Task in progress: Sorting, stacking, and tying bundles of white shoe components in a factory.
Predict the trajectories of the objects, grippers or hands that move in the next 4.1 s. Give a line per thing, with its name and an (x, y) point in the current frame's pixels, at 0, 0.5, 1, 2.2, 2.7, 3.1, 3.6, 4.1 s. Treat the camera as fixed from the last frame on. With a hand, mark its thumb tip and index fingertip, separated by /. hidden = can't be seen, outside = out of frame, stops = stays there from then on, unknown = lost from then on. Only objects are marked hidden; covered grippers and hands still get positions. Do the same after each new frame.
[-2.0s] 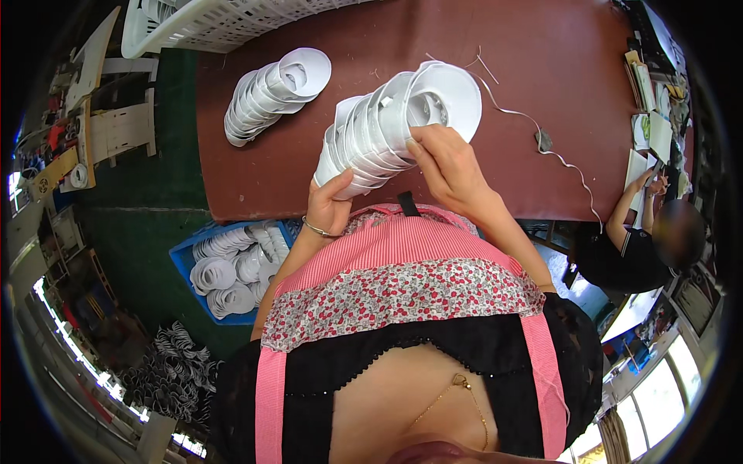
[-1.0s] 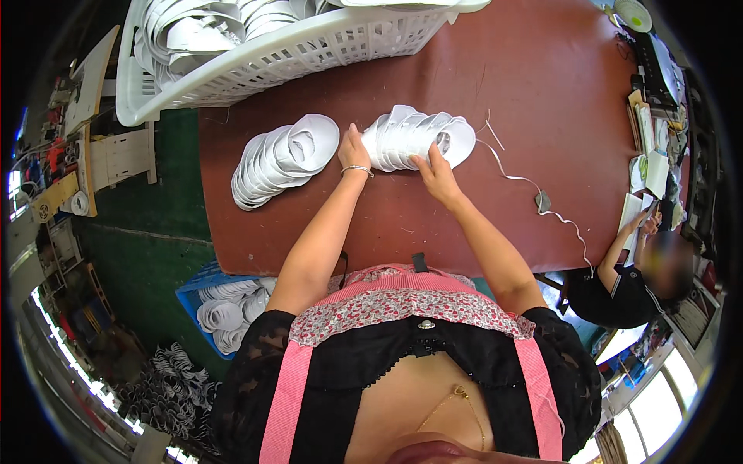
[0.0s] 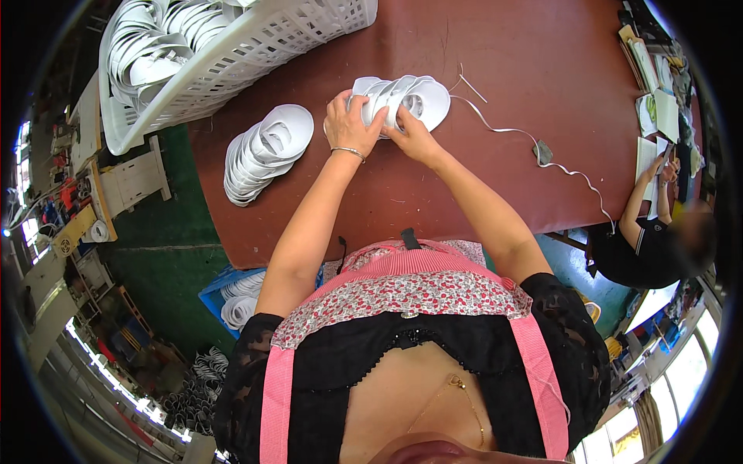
stack of white shoe uppers: (397, 102) (393, 107) (381, 116) stops
small bunch of white shoe uppers: hidden hidden hidden outside outside (362, 252) (417, 276) (418, 245)
left hand: (382, 111)/(367, 101) (385, 110)/(411, 93) (335, 234)/(324, 216) (361, 285)/(359, 281) (341, 263)/(337, 255) (288, 288)/(357, 235) (379, 293)/(368, 250) (398, 271)/(379, 255)
right hand: (385, 129)/(391, 116) (384, 127)/(393, 112) (429, 148)/(438, 128) outside outside (418, 216)/(394, 193) (488, 263)/(449, 272) (428, 283)/(412, 259)

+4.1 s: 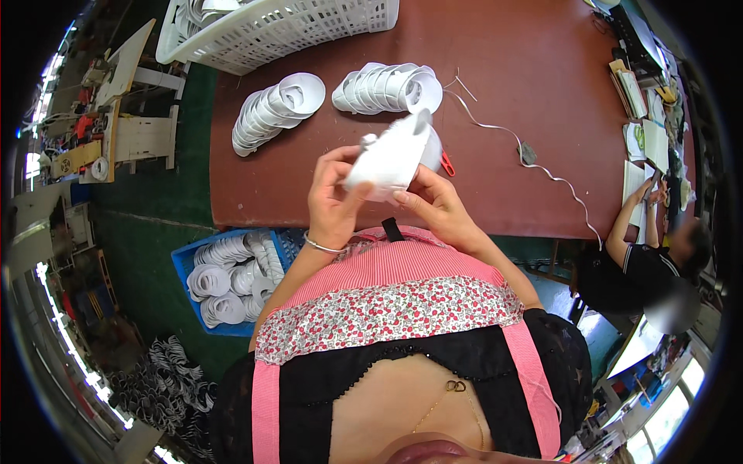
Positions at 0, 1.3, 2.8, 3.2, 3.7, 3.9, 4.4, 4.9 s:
white shoe upper: hidden hidden (262, 294) (262, 294) (262, 291) (253, 306) (269, 350) (230, 337)
left hand: (372, 179)/(357, 167) (353, 104)/(340, 92) (300, 286)/(293, 282) (292, 298)/(287, 301) (289, 293)/(288, 295) (282, 303)/(276, 305) (289, 325)/(279, 313) (259, 323)/(259, 311)
right hand: (400, 196)/(388, 175) (418, 74)/(411, 92) (417, 154)/(419, 144) (347, 224)/(342, 220) (319, 265)/(318, 263) (306, 286)/(305, 284) (300, 345)/(292, 335) (262, 323)/(266, 317)

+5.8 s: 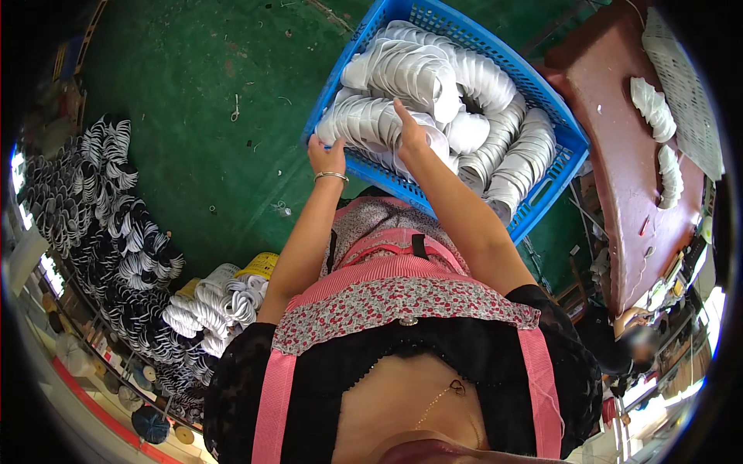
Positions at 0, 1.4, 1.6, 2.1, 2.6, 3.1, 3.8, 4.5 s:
long stack of white shoe uppers: (377, 128) (596, 286) (617, 316) (632, 323) (675, 275) (695, 252) (693, 253) (670, 234)
left hand: (338, 137)/(322, 134) (578, 312)/(574, 293) (599, 328)/(611, 313) (621, 331)/(636, 311) (670, 275)/(679, 251) (696, 246)/(697, 220) (682, 256)/(692, 228) (623, 133)/(614, 121)
right hand: (394, 106)/(399, 122) (585, 283)/(584, 248) (604, 318)/(609, 290) (616, 330)/(623, 308) (658, 287)/(661, 269) (680, 264)/(683, 253) (683, 264)/(688, 251) (678, 244)/(678, 235)

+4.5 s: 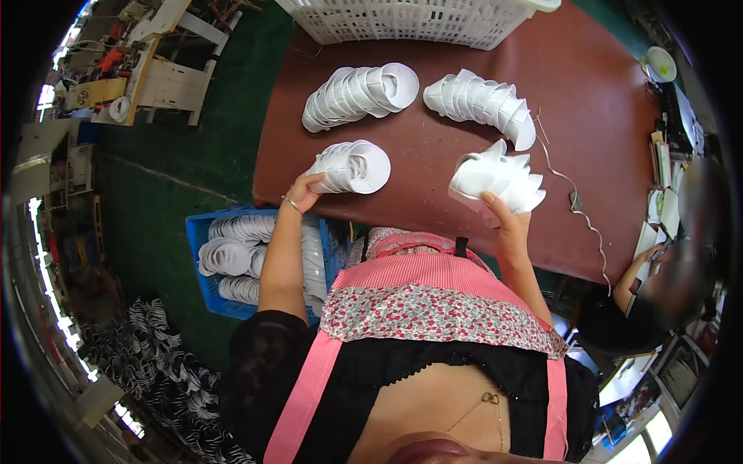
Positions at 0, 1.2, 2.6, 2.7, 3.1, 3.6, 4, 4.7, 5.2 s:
long stack of white shoe uppers: (493, 183) (445, 172) (441, 177) (429, 178) (373, 169) (362, 170) (363, 168) (357, 165) (358, 162)
left hand: (323, 173)/(331, 161) (318, 163)/(332, 151) (391, 178)/(397, 170) (376, 168)/(384, 166) (321, 157)/(306, 148) (308, 172)/(304, 171) (340, 166)/(326, 143) (306, 170)/(300, 158) (310, 170)/(329, 152)
right hand: (487, 194)/(500, 172) (431, 179)/(446, 160) (416, 199)/(420, 179) (403, 194)/(407, 175) (354, 172)/(362, 166) (340, 184)/(347, 168) (347, 181)/(356, 168) (357, 172)/(358, 178) (356, 172)/(360, 177)

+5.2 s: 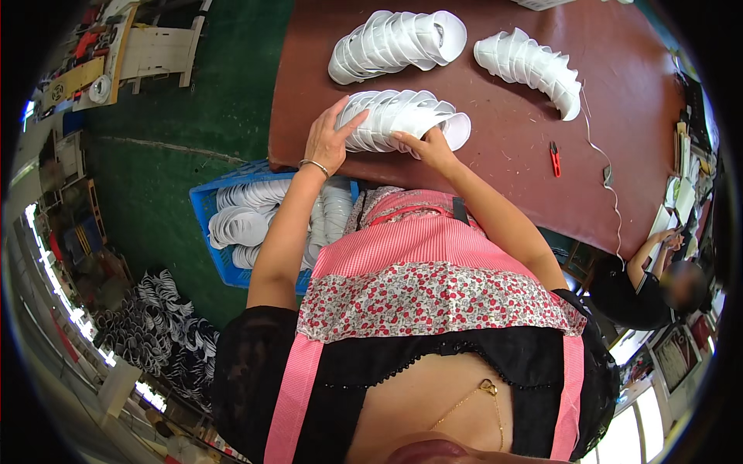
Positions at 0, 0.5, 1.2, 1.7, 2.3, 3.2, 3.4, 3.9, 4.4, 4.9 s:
long stack of white shoe uppers: (398, 121) (396, 121) (399, 121) (406, 123) (406, 122) (371, 123) stops
stack of white shoe uppers: (238, 226) (238, 226) (238, 226) (238, 226) (238, 226) (238, 226) (238, 226) (238, 226) (234, 231) (235, 247)
left hand: (341, 130)/(365, 110) (335, 126)/(318, 107) (355, 129)/(362, 110) (383, 124)/(405, 111) (412, 133)/(404, 113) (388, 176)/(366, 163) (357, 213)/(335, 213) (258, 240)/(256, 246) (233, 235)/(229, 235) (246, 242)/(244, 241)
right hand: (398, 133)/(401, 138) (397, 135)/(402, 143) (397, 136)/(398, 128) (394, 141)/(397, 126) (397, 143)/(395, 126) (503, 118)/(513, 139) (509, 119)/(518, 140) (507, 148)/(523, 139) (324, 210)/(323, 205) (244, 210)/(256, 216)

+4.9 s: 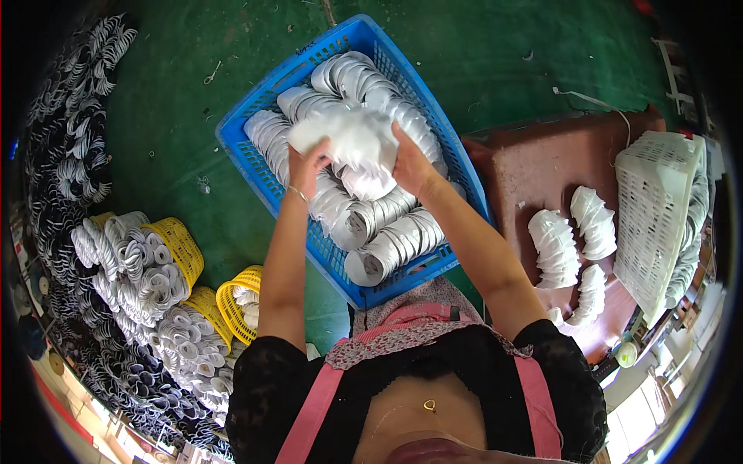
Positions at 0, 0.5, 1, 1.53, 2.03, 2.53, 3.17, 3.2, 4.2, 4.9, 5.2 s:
stack of white shoe uppers: (346, 139) (529, 268) (590, 397) (581, 415) (585, 410) (598, 403) (594, 405) (594, 405) (574, 409) (569, 400) (555, 391)
left hand: (331, 138)/(314, 126) (476, 264)/(464, 221) (562, 383)/(574, 373) (566, 409)/(579, 394) (568, 396)/(583, 387) (600, 392)/(613, 374) (584, 390)/(597, 372) (585, 390)/(597, 372) (546, 391)/(561, 371) (536, 365)/(543, 344) (532, 353)/(530, 340)
right hand: (398, 126)/(376, 134) (496, 256)/(492, 229) (574, 375)/(578, 350) (562, 404)/(572, 380) (568, 400)/(578, 384) (571, 402)/(587, 383) (566, 396)/(586, 385) (566, 397)/(586, 385) (560, 400)/(565, 381) (551, 397)/(552, 384) (523, 378)/(532, 361)

